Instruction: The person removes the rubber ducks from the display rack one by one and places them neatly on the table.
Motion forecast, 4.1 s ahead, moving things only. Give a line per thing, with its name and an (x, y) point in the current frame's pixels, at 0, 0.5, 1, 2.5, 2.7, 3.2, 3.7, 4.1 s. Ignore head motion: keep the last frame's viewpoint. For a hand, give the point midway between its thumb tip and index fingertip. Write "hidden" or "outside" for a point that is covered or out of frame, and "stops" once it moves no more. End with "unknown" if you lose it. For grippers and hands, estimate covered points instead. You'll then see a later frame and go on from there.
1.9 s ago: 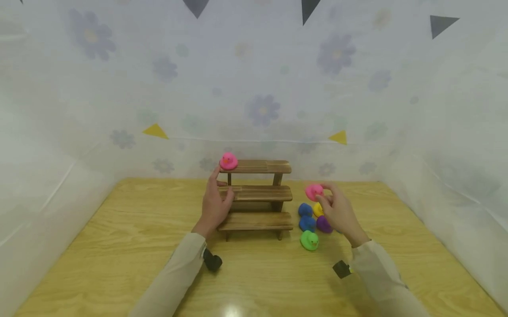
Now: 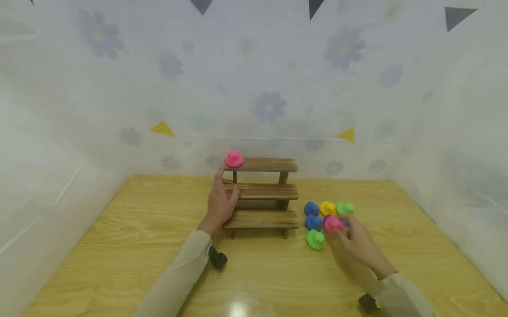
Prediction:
pink rubber duck: (333, 225) (333, 233) (334, 237) stops
right hand: (339, 226) (338, 231) (338, 235) (346, 235) (343, 232) (342, 221) (334, 215) (324, 211)

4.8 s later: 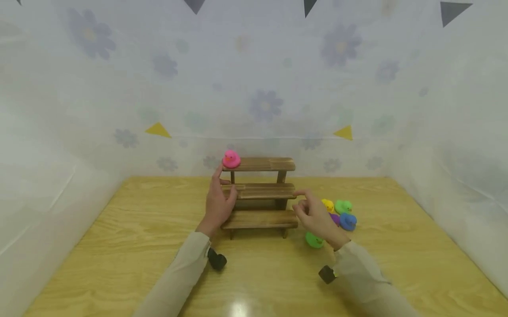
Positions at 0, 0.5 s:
right hand: (295, 199) (279, 187)

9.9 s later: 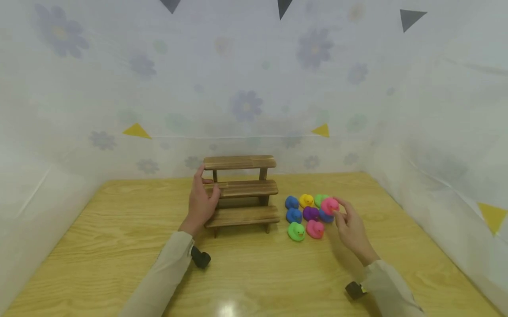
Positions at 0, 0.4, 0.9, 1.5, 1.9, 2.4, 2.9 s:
pink rubber duck: (330, 206) (332, 212) (336, 219) (335, 225) stops
right hand: (336, 204) (340, 211) (344, 218) (340, 223) (341, 222) (346, 220) (347, 218)

